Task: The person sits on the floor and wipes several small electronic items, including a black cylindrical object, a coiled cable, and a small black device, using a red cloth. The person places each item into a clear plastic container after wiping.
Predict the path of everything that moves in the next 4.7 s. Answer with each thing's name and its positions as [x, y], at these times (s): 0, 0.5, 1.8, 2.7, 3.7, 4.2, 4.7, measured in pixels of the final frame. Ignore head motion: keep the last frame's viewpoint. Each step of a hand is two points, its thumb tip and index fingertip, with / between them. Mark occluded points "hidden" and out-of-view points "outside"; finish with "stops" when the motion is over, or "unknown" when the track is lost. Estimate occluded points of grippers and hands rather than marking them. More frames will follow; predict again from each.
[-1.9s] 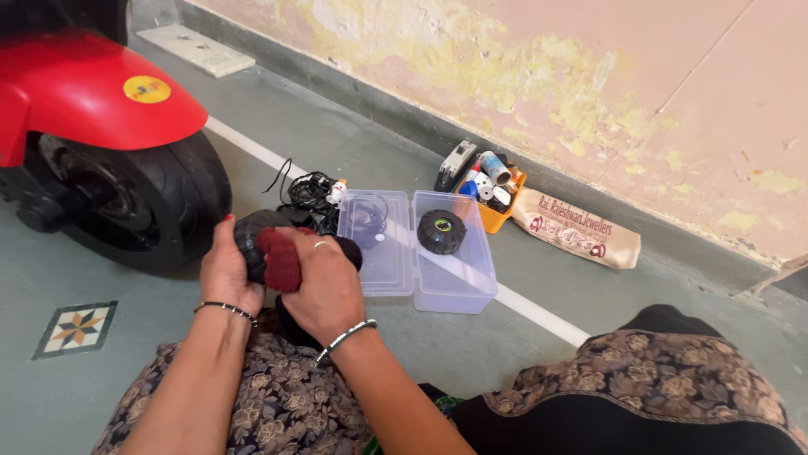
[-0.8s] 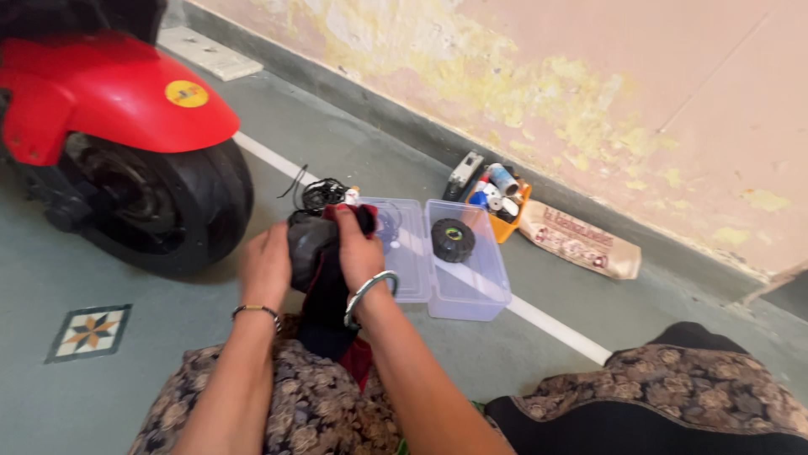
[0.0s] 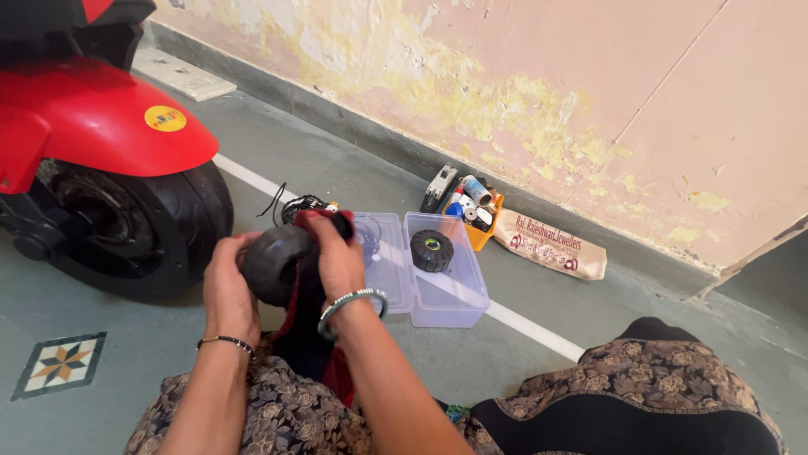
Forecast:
black toy wheel: [274, 263] [259, 259] [245, 266] hidden [260, 264] [253, 258] [247, 252]
dark red cloth: [316, 297] [299, 286] [281, 293] [239, 242] [301, 255] [251, 244] [281, 276]
left hand: [237, 241]/[263, 239] [225, 241]/[241, 236] [227, 253]/[248, 247] [222, 246]/[235, 242] [235, 234]/[268, 240] [227, 230]/[272, 224] [211, 236]/[260, 239]
right hand: [317, 212]/[309, 216] [312, 223]/[300, 224] [283, 328]/[253, 277] [213, 255]/[242, 234] [301, 264]/[300, 221] [231, 262]/[248, 213] [280, 302]/[251, 267]

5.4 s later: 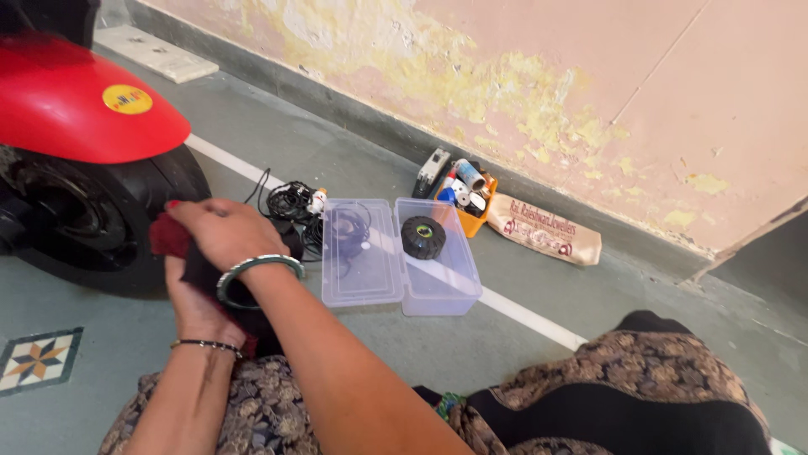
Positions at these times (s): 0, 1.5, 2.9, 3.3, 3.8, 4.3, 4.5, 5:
dark red cloth: [179, 243] [205, 238] [206, 277] [265, 271] [221, 278] [252, 271] [239, 286] [237, 280]
left hand: [169, 230]/[223, 214] [164, 236]/[200, 226] [164, 222]/[210, 238] [216, 222]/[233, 219] [201, 227]/[233, 228] [242, 228]/[249, 235] [210, 226]/[239, 239] [206, 229]/[247, 234]
right hand: [166, 205]/[190, 215] [172, 239]/[230, 217] [179, 223]/[216, 214] [287, 212]/[274, 226] [203, 226]/[236, 209] [246, 226]/[262, 238] [232, 237]/[257, 220] [233, 232]/[258, 224]

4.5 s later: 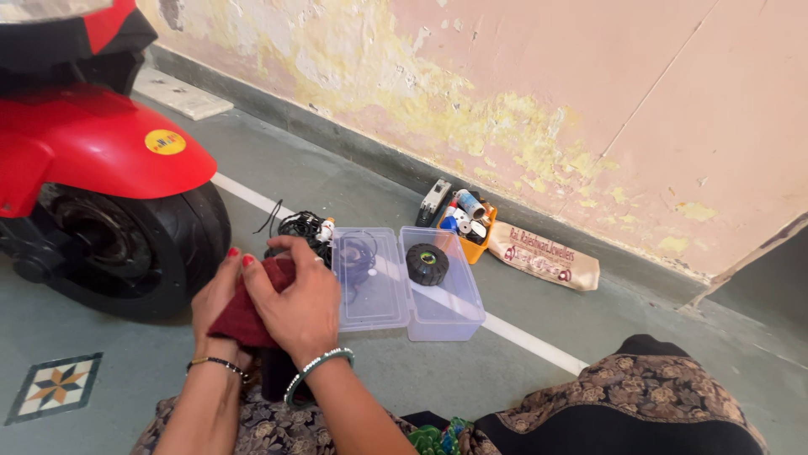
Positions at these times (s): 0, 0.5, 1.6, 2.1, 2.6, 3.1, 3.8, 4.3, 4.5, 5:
black toy wheel: hidden hidden [271, 286] [392, 272] [434, 239] [425, 259] [419, 256] [422, 255] [431, 254] [431, 254]
dark red cloth: [250, 310] [248, 304] [312, 359] [338, 375] stops
left hand: [227, 253]/[253, 264] [224, 256]/[261, 260] [250, 259]/[264, 260] [379, 270]/[388, 272] [396, 249]/[400, 252] [414, 268]/[413, 254] [414, 272]/[409, 253] [399, 271]/[392, 252] [379, 265]/[361, 252] [385, 279]/[366, 256]
right hand: [251, 263]/[273, 248] [251, 259]/[273, 251] [331, 365]/[329, 293] [406, 299]/[405, 256] [438, 248]/[452, 222] [426, 276]/[443, 240] [423, 278]/[436, 236] [413, 277]/[425, 243] [392, 301]/[398, 259] [389, 332]/[391, 277]

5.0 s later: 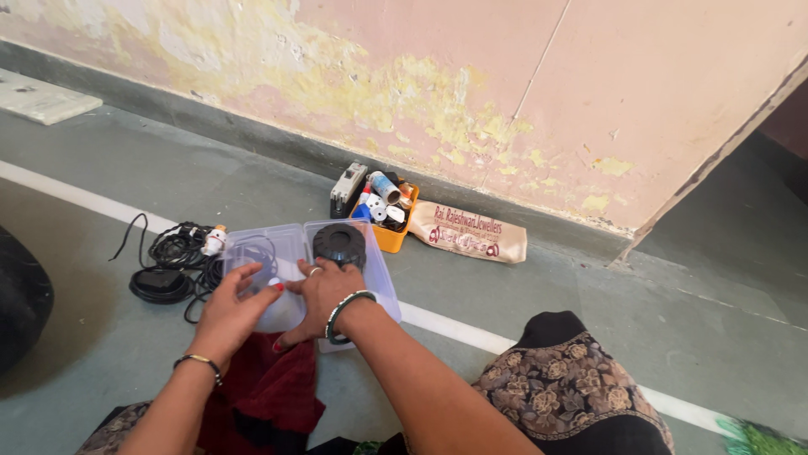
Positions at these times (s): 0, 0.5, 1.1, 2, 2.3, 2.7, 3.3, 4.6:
black power adapter with cable: [160, 284] [168, 285] [180, 296] [119, 353] [113, 340] [125, 327] [169, 317] [182, 311]
left hand: [277, 291]/[258, 265] [183, 299]/[156, 266] [192, 318]/[161, 294] [96, 290]/[147, 317] [89, 302]/[121, 304] [69, 307]/[66, 274] [148, 308]/[175, 319] [162, 303]/[146, 278]
right hand: [286, 354]/[290, 286] [232, 328]/[225, 278] [203, 345]/[198, 301] [117, 319]/[157, 307] [103, 372]/[117, 312] [149, 346]/[167, 299] [168, 327]/[202, 286] [177, 344]/[191, 287]

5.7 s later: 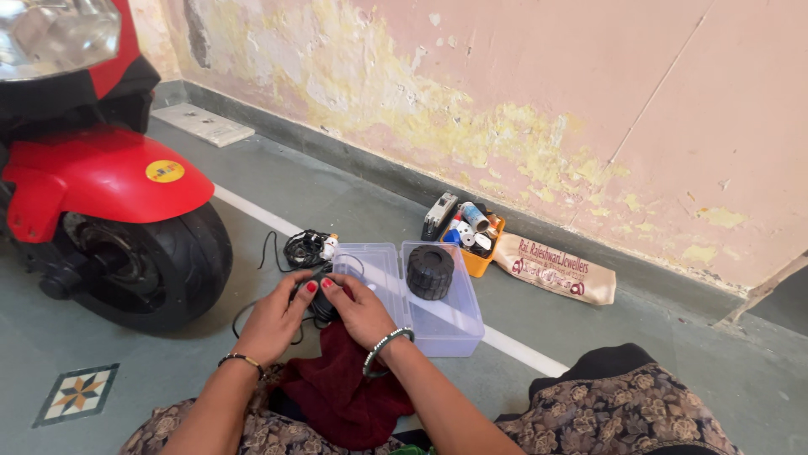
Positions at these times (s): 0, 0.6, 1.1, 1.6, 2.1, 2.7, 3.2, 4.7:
dark red cloth: [341, 385] [348, 376] [346, 385] [348, 374] [350, 374] [310, 391] [285, 344] [320, 357]
black power adapter with cable: [316, 297] [358, 277] [322, 296] [349, 275] [314, 282] [292, 287] hidden [229, 344]
left hand: [309, 290]/[307, 281] [234, 299]/[236, 298] [328, 298]/[321, 290] [272, 301]/[281, 281] [322, 285]/[309, 277] [268, 275]/[285, 281] [264, 268]/[288, 260] [191, 277]/[206, 270]
right hand: [329, 286]/[325, 283] [376, 265]/[359, 274] [337, 279]/[332, 281] [372, 260]/[355, 272] [371, 263]/[364, 270] [281, 288]/[290, 260] [271, 267]/[274, 226] [242, 299]/[254, 284]

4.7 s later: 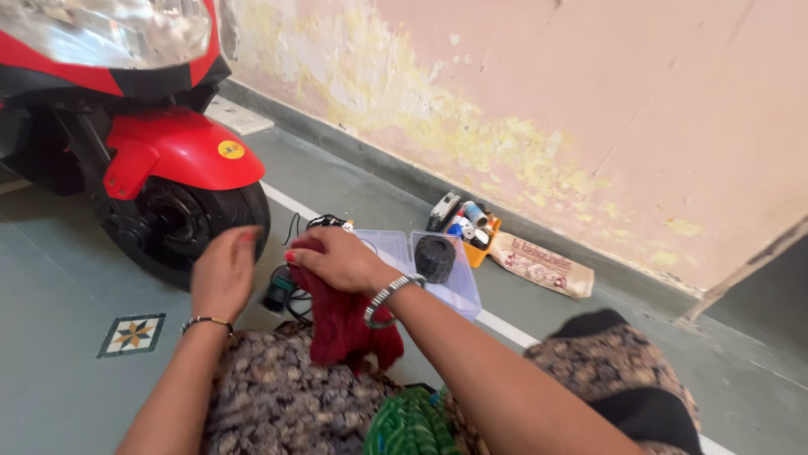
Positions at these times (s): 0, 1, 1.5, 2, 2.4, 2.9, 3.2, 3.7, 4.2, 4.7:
dark red cloth: [343, 316] [383, 266] [381, 259] [375, 260] [393, 274] [387, 271] [376, 287] [375, 295] [373, 302] [393, 292]
black power adapter with cable: [278, 293] [211, 288] [172, 285] [213, 303] [212, 310] [211, 317] [224, 320] [240, 322] [233, 320] [225, 318]
left hand: [248, 237]/[254, 235] [328, 187]/[326, 223] [273, 200]/[274, 224] [251, 184]/[266, 205] [287, 208]/[302, 214] [165, 174]/[176, 167] [291, 212]/[301, 193] [295, 226]/[306, 230] [315, 225]/[322, 225] [195, 191]/[204, 196]
right hand: [294, 257]/[298, 248] [340, 200]/[340, 171] [344, 187]/[337, 177] [339, 186]/[334, 171] [338, 201]/[336, 180] [345, 201]/[339, 192] [323, 223]/[324, 200] [332, 228]/[335, 206] [336, 234]/[333, 221] [359, 241]/[353, 224]

